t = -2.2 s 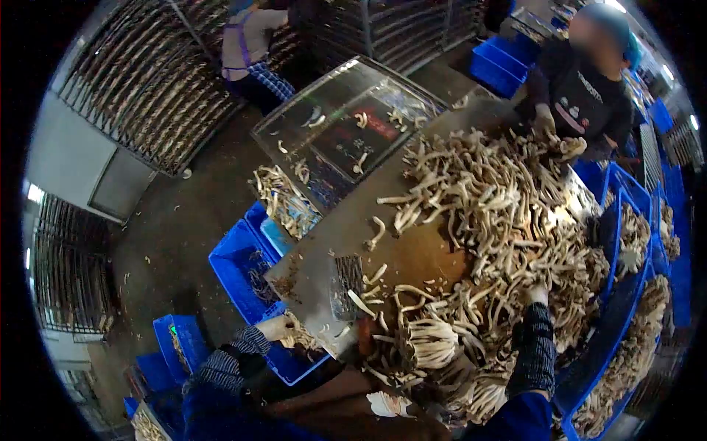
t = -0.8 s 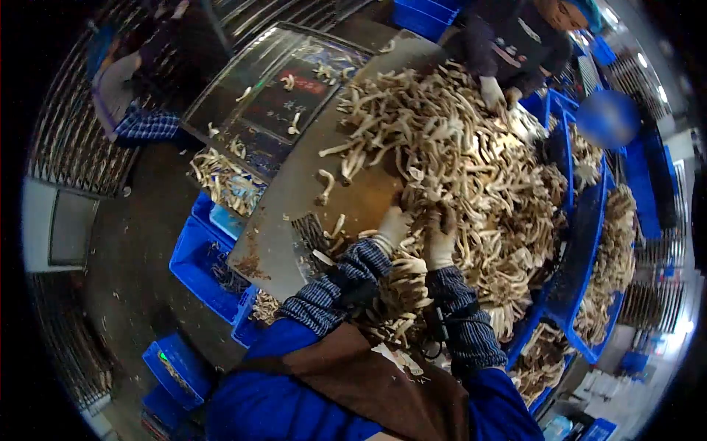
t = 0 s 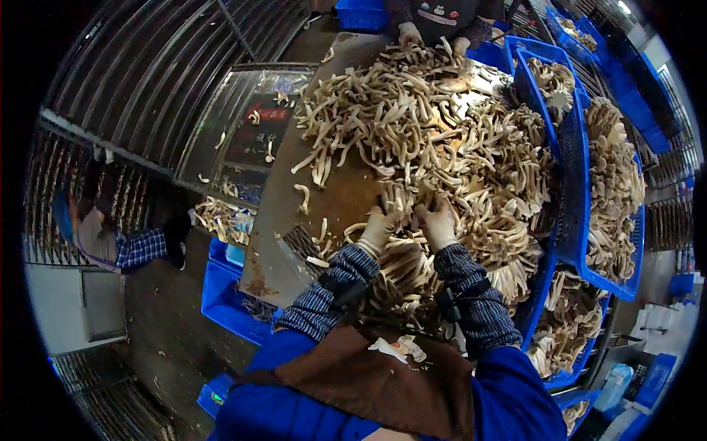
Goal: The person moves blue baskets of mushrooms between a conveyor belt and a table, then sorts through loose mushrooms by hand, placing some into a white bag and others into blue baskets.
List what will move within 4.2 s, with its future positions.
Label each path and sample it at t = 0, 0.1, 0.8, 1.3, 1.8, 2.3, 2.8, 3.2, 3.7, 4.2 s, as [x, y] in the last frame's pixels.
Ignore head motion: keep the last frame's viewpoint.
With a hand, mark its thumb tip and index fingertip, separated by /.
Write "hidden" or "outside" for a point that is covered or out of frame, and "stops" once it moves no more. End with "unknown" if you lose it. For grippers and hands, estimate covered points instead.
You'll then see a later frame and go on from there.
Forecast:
small mushroom cluster: [402, 203] [396, 203] [390, 202] [386, 199] [407, 190] [405, 193] [400, 201] [397, 190] [404, 189] [398, 197]
left hand: [404, 209]/[400, 206] [391, 205]/[388, 202] [379, 218]/[388, 196] [383, 204]/[379, 193] [407, 204]/[400, 190] [390, 197]/[387, 184] [396, 204]/[393, 194] [390, 194]/[389, 188] [393, 207]/[400, 196] [391, 185]/[393, 189]
right hand: [416, 207]/[431, 190] [430, 205]/[430, 194] [404, 212]/[413, 197] [414, 206]/[425, 195] [419, 202]/[426, 193] [417, 200]/[423, 187] [409, 199]/[419, 192] [420, 199]/[415, 190] [408, 186]/[400, 187] [434, 180]/[425, 177]

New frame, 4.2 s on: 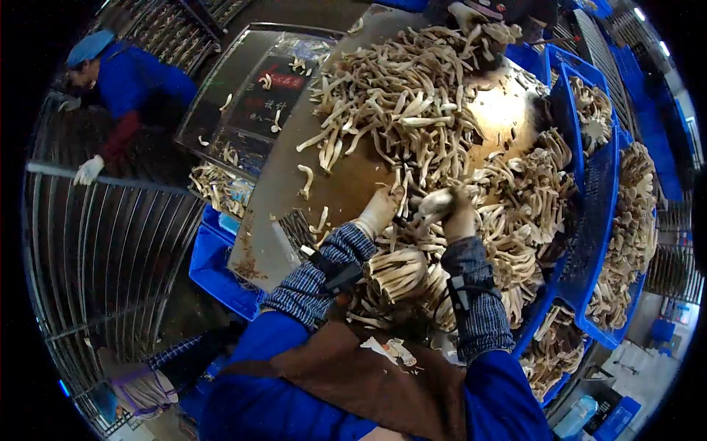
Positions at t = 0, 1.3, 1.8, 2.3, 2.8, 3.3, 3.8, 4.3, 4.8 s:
large mushroom cluster: [398, 273] [448, 244] [470, 257] [393, 265] [414, 251] [428, 235] [403, 203] [416, 225] [452, 247]
mushroom stem scraps: hidden [295, 252] [314, 227] [264, 309] hidden hidden hidden hidden hidden
left hand: [405, 189]/[406, 191] [308, 251]/[303, 237] [319, 233]/[313, 223] [269, 302]/[252, 294] [390, 250]/[398, 240] [410, 269]/[397, 223] [399, 212]/[401, 201] [411, 235]/[420, 230] [457, 261]/[459, 250]
right hand: [454, 192]/[445, 187] [463, 253]/[468, 240] [477, 259]/[491, 250] [399, 279]/[412, 247] [407, 270]/[424, 245] [445, 234]/[446, 214] [411, 230]/[423, 207] [427, 248]/[433, 230] [464, 254]/[472, 240]

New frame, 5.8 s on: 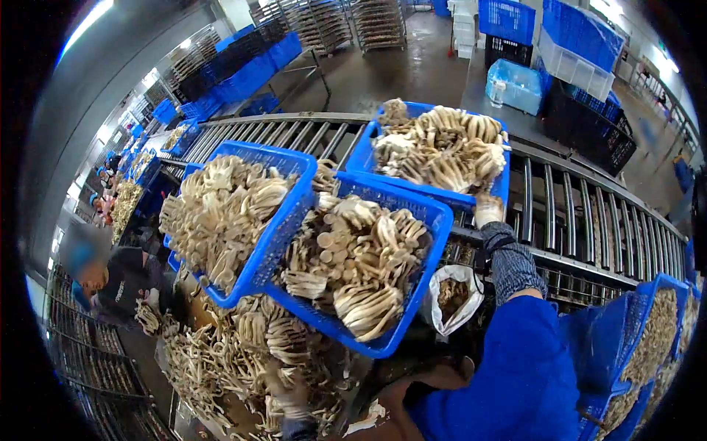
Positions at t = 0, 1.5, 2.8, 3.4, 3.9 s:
blue basket of mushroom clusters: [434, 154] [524, 207] hidden [144, 397] [138, 348]
left hand: [296, 367]/[277, 359] [485, 236]/[483, 231] outside [121, 405]/[122, 401] [132, 316]/[130, 319]
right hand: [477, 203]/[481, 194] [578, 221]/[585, 214] outside/[209, 435] [213, 350]/[215, 352] [229, 316]/[226, 324]

